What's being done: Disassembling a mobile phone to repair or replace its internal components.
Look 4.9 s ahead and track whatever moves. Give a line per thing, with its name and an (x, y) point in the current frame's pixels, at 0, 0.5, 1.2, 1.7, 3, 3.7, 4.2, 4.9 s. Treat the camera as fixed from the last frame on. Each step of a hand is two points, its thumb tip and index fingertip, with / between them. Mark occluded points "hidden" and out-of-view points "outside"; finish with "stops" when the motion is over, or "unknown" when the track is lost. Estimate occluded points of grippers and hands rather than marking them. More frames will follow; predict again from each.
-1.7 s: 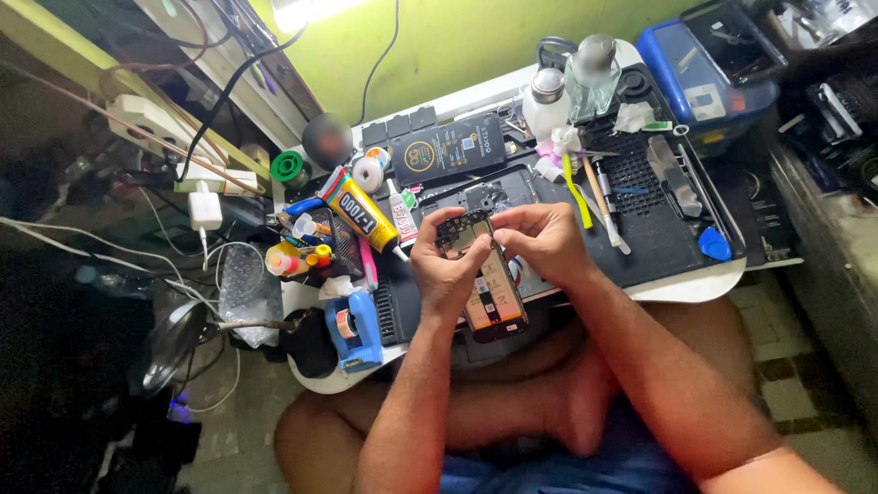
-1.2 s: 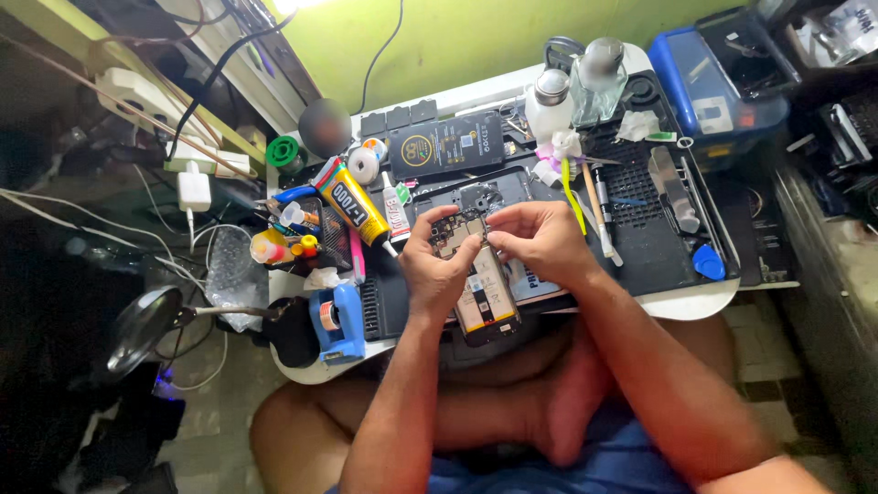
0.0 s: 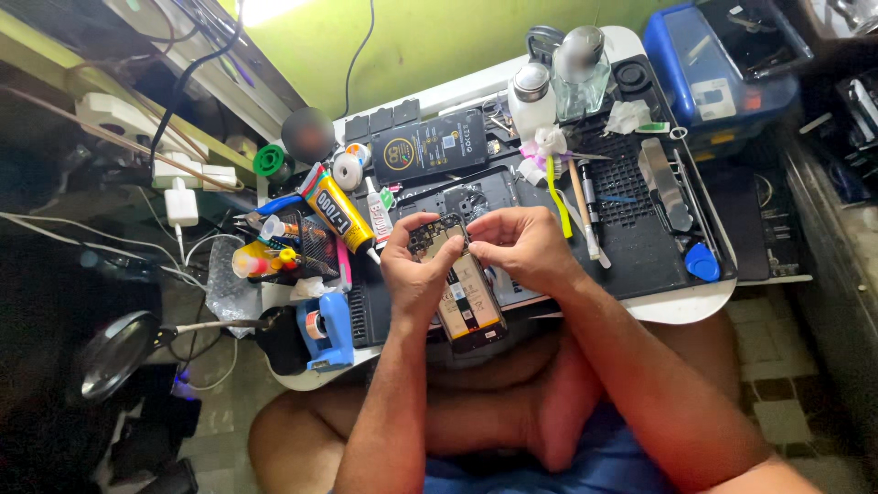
left hand: (458, 241)/(434, 216) (461, 243)/(434, 218) (462, 245)/(435, 218) (461, 245)/(434, 217) (454, 247)/(429, 221) (451, 251)/(426, 227) (451, 253)/(427, 229) (441, 248)/(422, 224)

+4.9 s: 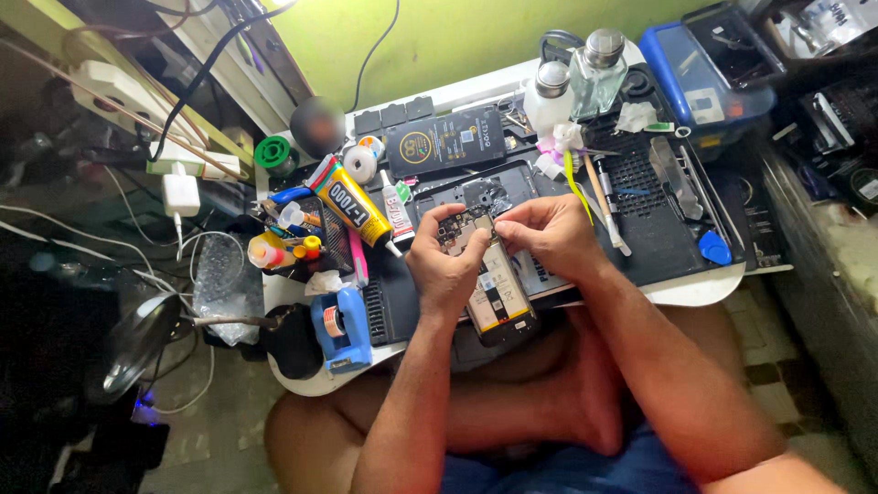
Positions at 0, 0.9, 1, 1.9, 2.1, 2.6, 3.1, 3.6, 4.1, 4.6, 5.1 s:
right hand: (498, 227)/(498, 222) (500, 232)/(497, 223) (499, 232)/(496, 223) (497, 233)/(495, 224) (496, 234)/(496, 224) (497, 235)/(497, 225) (498, 232)/(498, 225) (498, 235)/(499, 226) (502, 231)/(498, 225) (501, 253)/(491, 230) (498, 245)/(492, 229)

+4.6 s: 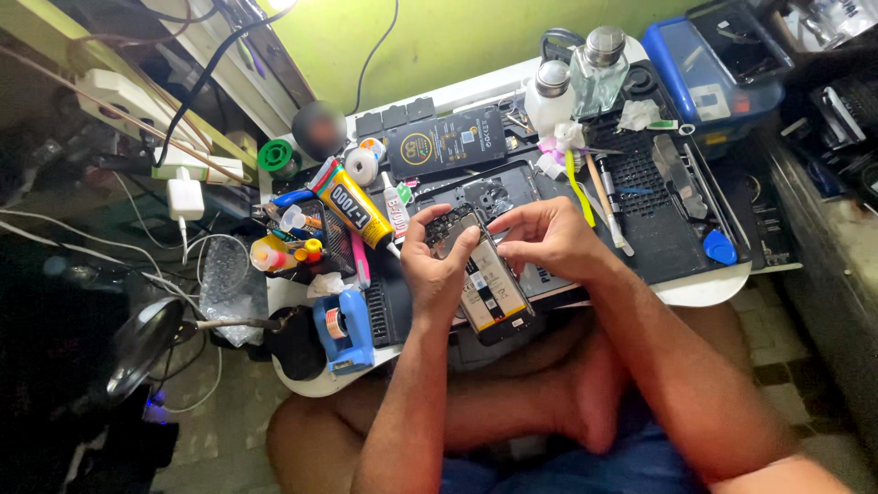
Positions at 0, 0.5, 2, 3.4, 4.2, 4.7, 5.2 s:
opened smartphone with exposed battery: (481, 276) (484, 278) (475, 261) (472, 268) (483, 250) (478, 247) (443, 246)
left hand: (475, 227)/(446, 205) (483, 242)/(456, 209) (464, 234)/(427, 201) (441, 236)/(432, 208) (473, 254)/(448, 196) (481, 246)/(454, 199) (434, 246)/(393, 201)
right hand: (501, 254)/(490, 231) (498, 246)/(491, 230) (495, 254)/(482, 211) (490, 264)/(481, 224) (502, 241)/(492, 193) (501, 234)/(495, 187) (533, 212)/(528, 207)

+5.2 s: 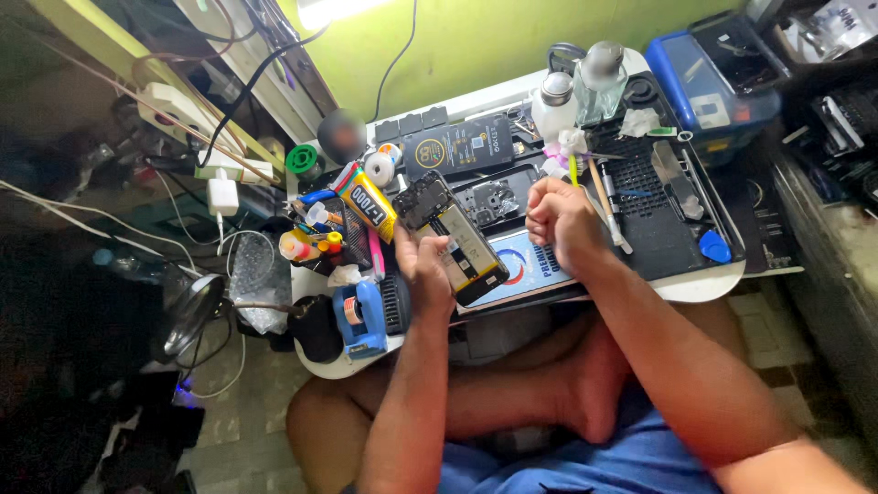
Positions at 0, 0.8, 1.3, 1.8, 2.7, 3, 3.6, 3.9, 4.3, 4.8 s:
opened smartphone with exposed battery: (451, 239) (460, 262) (459, 259) (456, 257) (492, 257) (490, 260) (491, 253) (491, 253) (491, 257) (492, 264)
black motherboard cover plate: (490, 202) (490, 202) (480, 200) (493, 187) (479, 205) (468, 216) (470, 215) (470, 215) (469, 217) (473, 223)
left hand: (444, 239)/(408, 198) (453, 255)/(417, 226) (454, 255)/(412, 227) (451, 250)/(407, 218) (454, 236)/(450, 189) (444, 229)/(451, 193) (438, 225)/(449, 194) (441, 224)/(448, 194) (456, 226)/(451, 194) (457, 226)/(455, 198)
right hand: (534, 210)/(530, 204) (500, 201)/(510, 180) (487, 206)/(506, 177) (500, 184)/(497, 184) (491, 210)/(497, 173) (476, 209)/(481, 192) (477, 208)/(487, 187) (475, 210)/(487, 187) (475, 211)/(488, 184) (487, 195)/(483, 198)

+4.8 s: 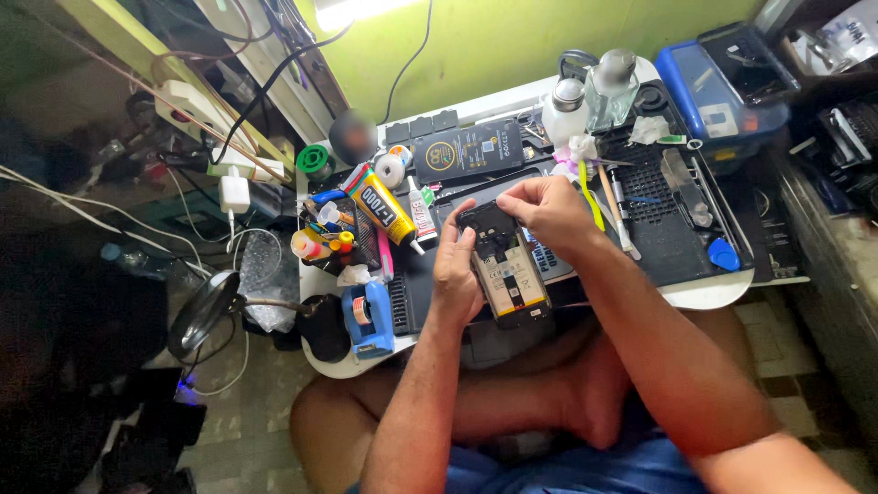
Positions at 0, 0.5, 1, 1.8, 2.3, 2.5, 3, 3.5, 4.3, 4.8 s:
opened smartphone with exposed battery: (503, 266) (504, 268) (507, 278) (504, 282) (503, 283) (483, 273) (474, 277) stops
black motherboard cover plate: (487, 225) (487, 228) (488, 240) (484, 239) (483, 237) (464, 232) (456, 232) (449, 245) stops
black precision screwdriver: (619, 191) (619, 191) (619, 191) (619, 191) (619, 191) (619, 191) (619, 191) (619, 191) (622, 173) (567, 212)
left hand: (470, 228)/(469, 200) (464, 221)/(480, 217) (481, 223)/(481, 240) (478, 230)/(477, 225) (490, 242)/(470, 220) (473, 244)/(454, 219) (459, 248)/(446, 220) (461, 257)/(440, 225) (469, 264)/(444, 229) (465, 264)/(443, 231)
right hand: (500, 198)/(496, 201) (513, 194)/(510, 211) (503, 215)/(496, 218) (515, 206)/(505, 223) (518, 210)/(504, 214) (535, 202)/(523, 193) (519, 261)/(516, 239) (566, 226)/(563, 216) (621, 192)/(611, 183) (568, 221)/(563, 216)

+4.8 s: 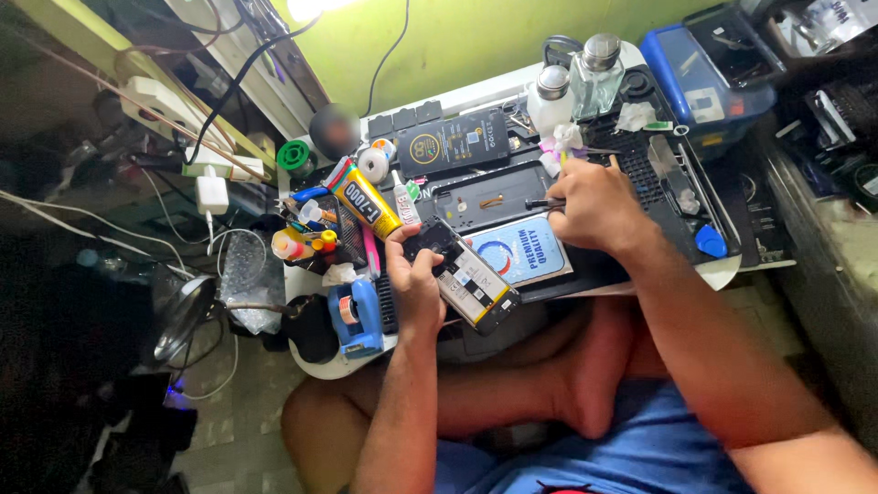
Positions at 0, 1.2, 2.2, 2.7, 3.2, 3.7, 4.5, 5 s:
black precision screwdriver: (553, 203) (506, 170) (517, 163) (515, 175) (502, 178) (488, 198) (495, 208) (494, 209)
left hand: (450, 260)/(426, 226) (442, 251)/(452, 229) (445, 242)/(443, 225) (446, 243)/(443, 227) (447, 243)/(444, 223) (449, 236)/(445, 227) stops
right hand: (555, 212)/(550, 207) (483, 172)/(483, 190) (495, 163)/(498, 167) (489, 179)/(501, 181) (477, 180)/(488, 183) (462, 202)/(476, 196) (464, 218)/(482, 209) (463, 219)/(480, 208)

